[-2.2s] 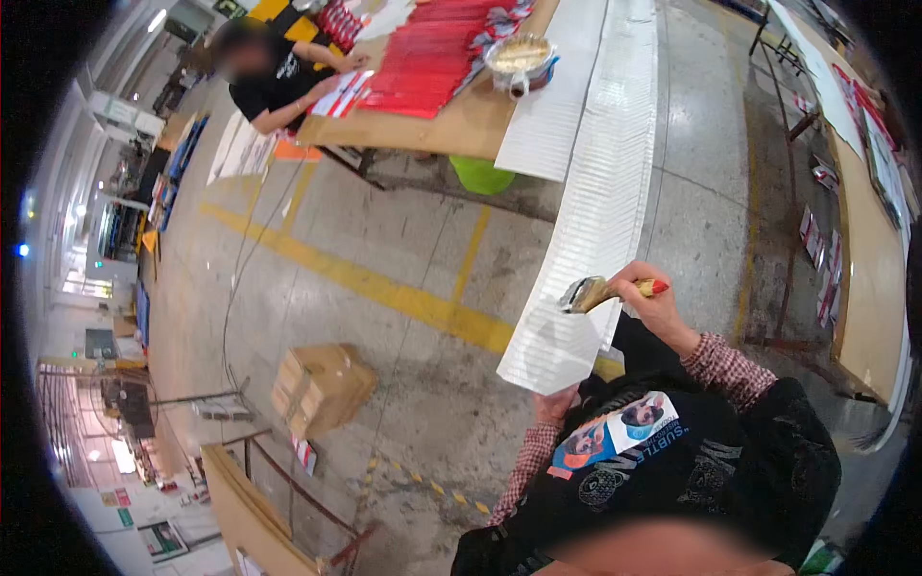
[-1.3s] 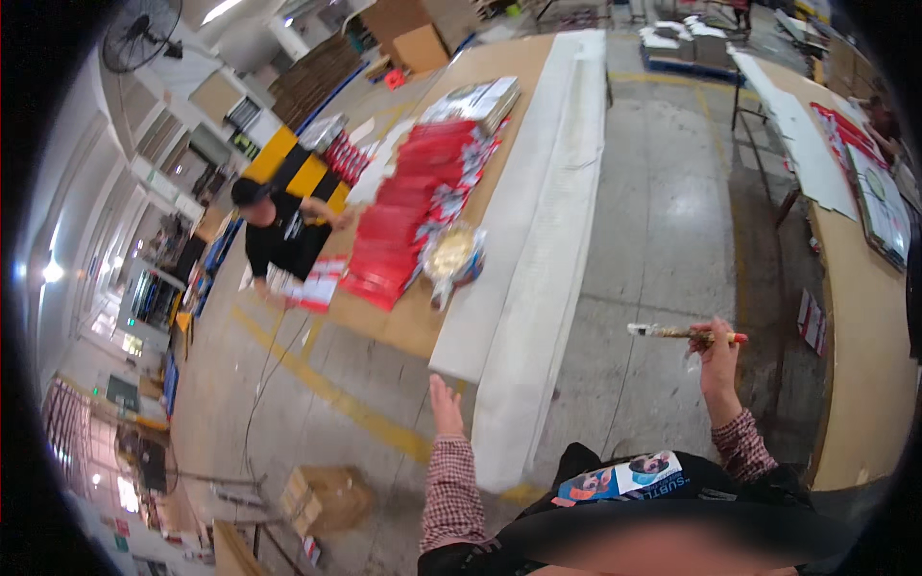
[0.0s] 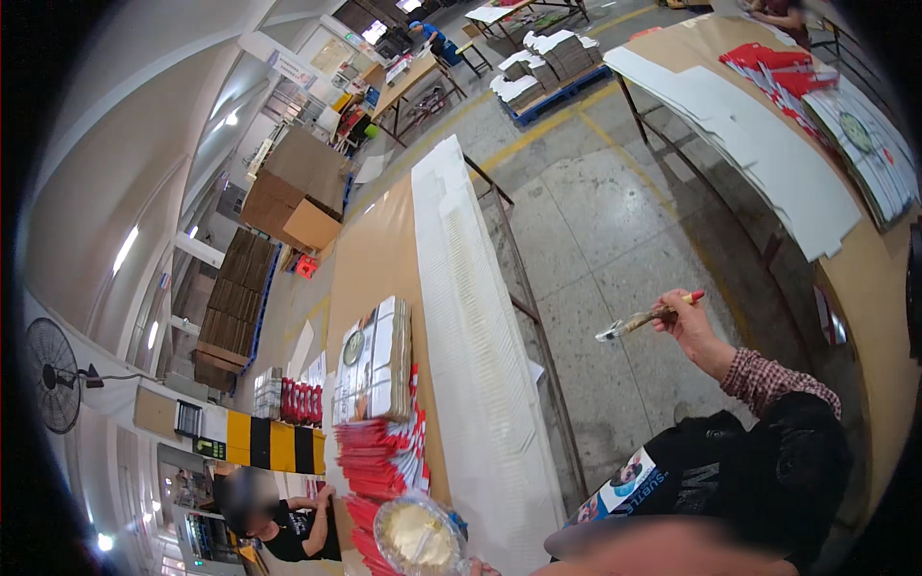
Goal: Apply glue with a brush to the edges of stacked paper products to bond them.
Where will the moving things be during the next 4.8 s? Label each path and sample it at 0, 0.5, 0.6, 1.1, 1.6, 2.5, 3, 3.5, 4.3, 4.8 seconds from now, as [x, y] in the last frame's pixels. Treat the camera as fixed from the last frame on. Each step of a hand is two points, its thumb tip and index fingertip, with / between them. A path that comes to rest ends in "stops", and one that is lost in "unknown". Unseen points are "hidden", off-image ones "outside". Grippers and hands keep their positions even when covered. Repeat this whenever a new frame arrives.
glue brush with red-tipped wooden handle: [647, 317] [589, 179] [597, 155] [603, 90] [518, 72] [478, 59] [464, 55] [467, 44] [493, 21] [502, 12]
plastic-wrapped glue pot with handle: [419, 537] [477, 274] [488, 228] [497, 128] [464, 113] [438, 96] [430, 91] [428, 74] [456, 39] [472, 27]
left hand: [474, 526]/[472, 522] [514, 314]/[513, 316] [520, 266]/[520, 268] [513, 154]/[516, 158] [481, 125]/[482, 129] unknown
right hand: [667, 292]/[664, 298] [608, 162]/[601, 167] [614, 139]/[607, 144] [620, 78]/[612, 82] [529, 57]/[523, 63] [484, 49]/[482, 52] [468, 46]/[467, 49] [471, 36]/[470, 39] [493, 17]/[493, 18] [501, 9]/[502, 9]

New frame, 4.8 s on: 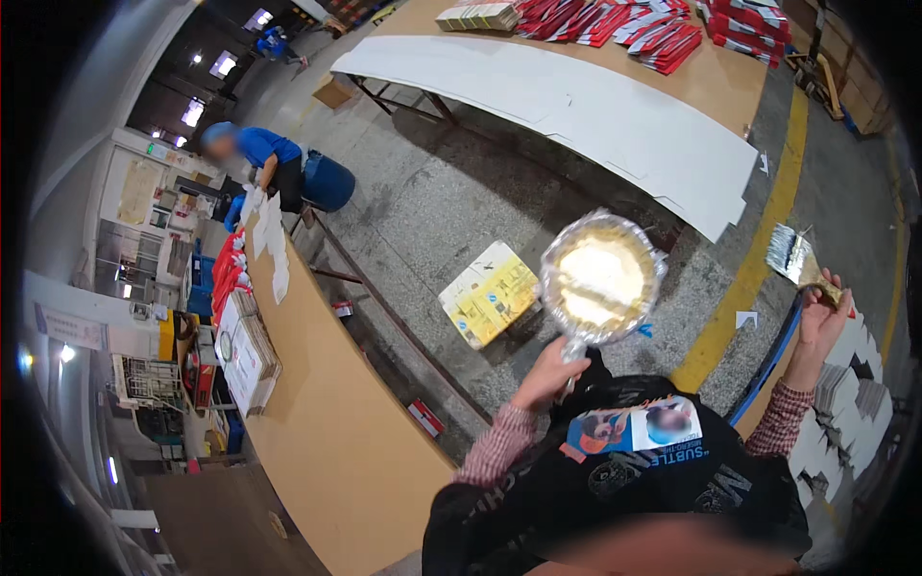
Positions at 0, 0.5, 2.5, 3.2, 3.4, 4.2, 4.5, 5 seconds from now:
glue brush with red-tipped wooden handle: [814, 275] [816, 241] [680, 63] [525, 32] [512, 33] [501, 39] [473, 39] [462, 56]
plastic-wrapped glue pot with handle: [602, 278] [649, 149] hidden hidden hidden [613, 81] stops
left hand: [587, 364]/[582, 352] [625, 209]/[626, 204] [444, 160]/[450, 159] [376, 124]/[389, 120] [374, 113]/[388, 114] [373, 97]/[390, 101] [373, 75]/[373, 73] [392, 68]/[393, 65]
right hand: [843, 290]/[831, 275] [844, 266]/[834, 246] [705, 68]/[695, 64] [536, 21]/[532, 21] [521, 23]/[518, 23] [497, 32]/[498, 32] [463, 31]/[471, 32] [450, 52]/[454, 48]

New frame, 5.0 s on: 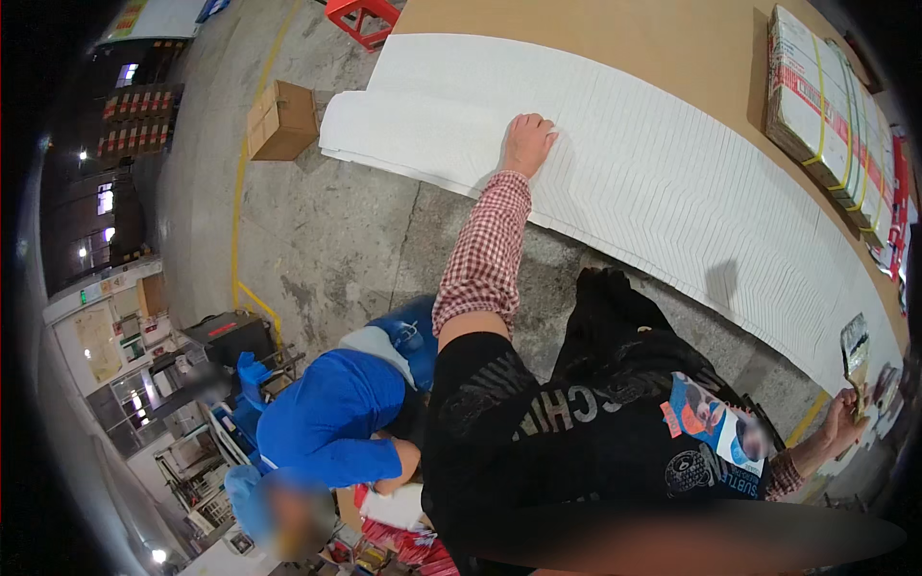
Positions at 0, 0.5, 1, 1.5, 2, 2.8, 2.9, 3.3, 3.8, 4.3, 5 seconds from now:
glue brush with red-tipped wooden handle: [859, 377] [864, 355] [861, 278] [827, 280] [806, 315] [773, 322] [768, 324] [743, 368] [723, 376] [707, 380] [639, 338]
left hand: [554, 138]/[551, 126] [520, 169]/[489, 156] [501, 228]/[512, 225] [391, 120]/[380, 108] [409, 102]/[405, 95] [459, 101]/[459, 88] [487, 114]/[488, 102] [500, 127]/[498, 117] [543, 135]/[546, 120] [547, 137]/[548, 122] [429, 108]/[432, 100]
right hand: [864, 416]/[866, 392] [872, 396]/[871, 375] [877, 328]/[873, 304] [845, 335]/[842, 307] [823, 374]/[819, 344] [791, 390]/[788, 356] [785, 394]/[781, 362] [744, 441]/[748, 410] [724, 443]/[730, 409] [707, 452]/[718, 420] [652, 403]/[658, 374]

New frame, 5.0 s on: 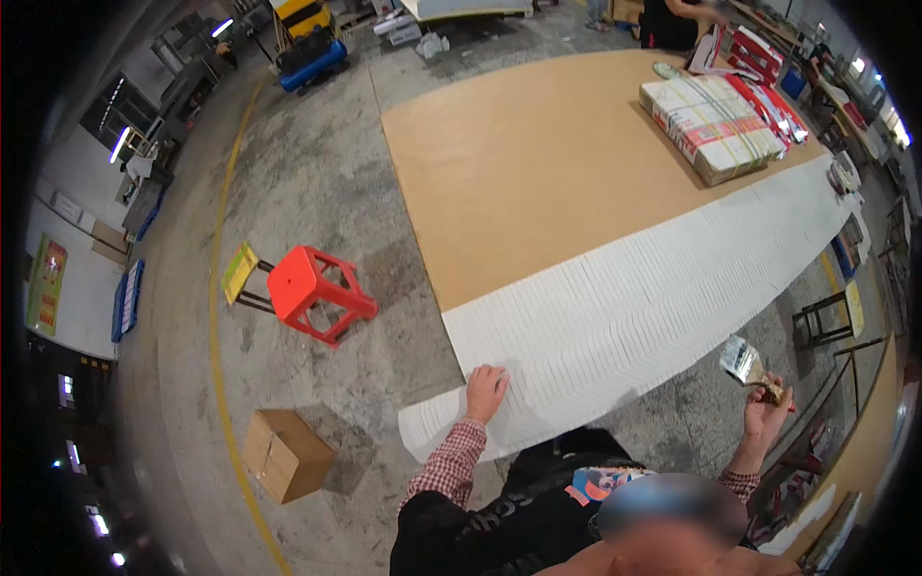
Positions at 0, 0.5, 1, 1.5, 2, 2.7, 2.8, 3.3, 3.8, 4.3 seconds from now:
glue brush with red-tipped wooden handle: [759, 379] [744, 374] [668, 494] [603, 521] [563, 503] [634, 500] [652, 496] [709, 475] [773, 450] [834, 391]
left hand: [509, 378]/[504, 370] [435, 366]/[442, 375] [451, 406]/[457, 413] [414, 403]/[423, 419] unknown
right hand: [792, 389]/[783, 378] [774, 385]/[763, 374] [701, 513]/[693, 498] [628, 546]/[618, 532] [586, 526]/[580, 515] [652, 522]/[647, 513] [669, 516]/[665, 507] [723, 498]/[720, 487] [780, 471]/[778, 462] [842, 403]/[839, 397]

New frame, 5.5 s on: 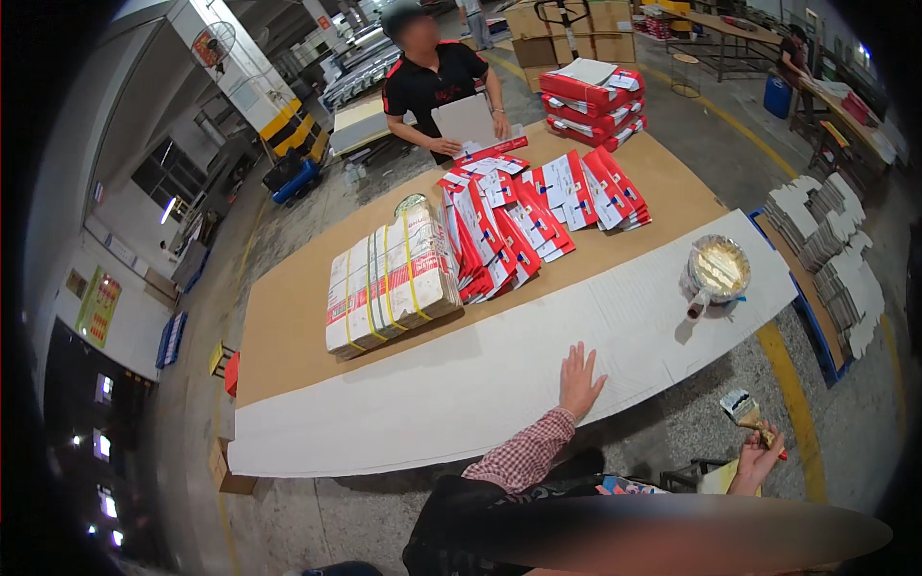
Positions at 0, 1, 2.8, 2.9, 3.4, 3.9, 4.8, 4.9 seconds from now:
glue brush with red-tipped wooden handle: [756, 423] [775, 340] [722, 249] [719, 253] [735, 241] [727, 246] [724, 250] [722, 254]
left hand: [609, 371]/[596, 345] [647, 362]/[637, 335] [642, 364]/[632, 335] unknown
right hand: [781, 432]/[773, 424] [803, 339]/[793, 336] [720, 241]/[723, 238] [720, 246]/[721, 242] [732, 230]/[733, 231] [723, 233]/[726, 236] [724, 240]/[726, 239] [719, 246]/[723, 246]

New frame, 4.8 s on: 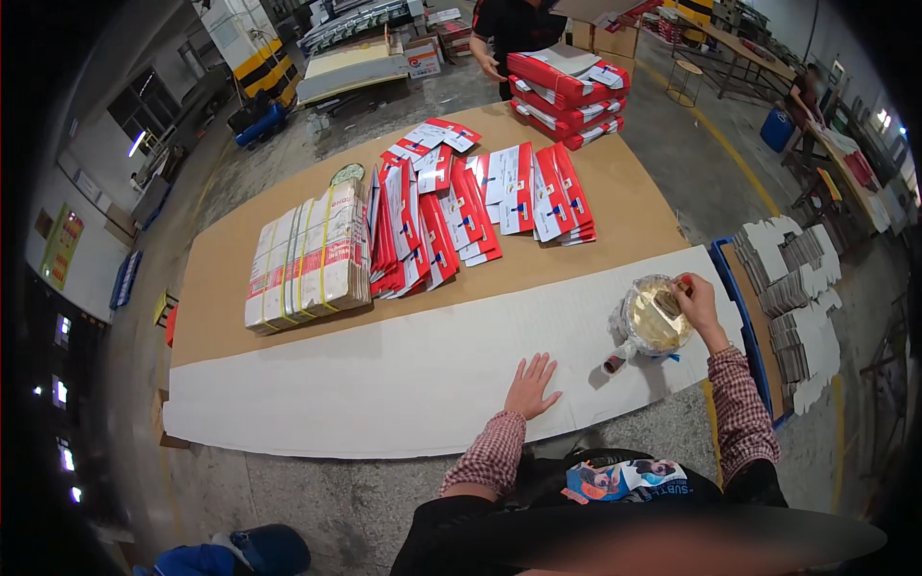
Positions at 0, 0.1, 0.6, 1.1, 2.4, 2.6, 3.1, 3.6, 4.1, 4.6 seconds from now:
glue brush with red-tipped wooden handle: [673, 295] [669, 300] [682, 288] [688, 290] [710, 433] [714, 426] [698, 414] [691, 405] [680, 411] [692, 405]
left hand: [559, 392]/[553, 362] [559, 394]/[553, 363] [557, 393]/[552, 360] [560, 397]/[554, 363] [618, 402]/[624, 363] [607, 396]/[620, 362] [609, 400]/[620, 371] [618, 387]/[627, 371] [614, 392]/[623, 373] [617, 385]/[628, 370]
right hand: [675, 285]/[678, 284] [667, 291]/[673, 290] [689, 270]/[691, 276] [687, 280]/[691, 280] [729, 447]/[720, 445] [729, 433]/[720, 435] [705, 417]/[702, 417] [697, 405]/[694, 408] [687, 409]/[685, 410] [697, 404]/[695, 406]

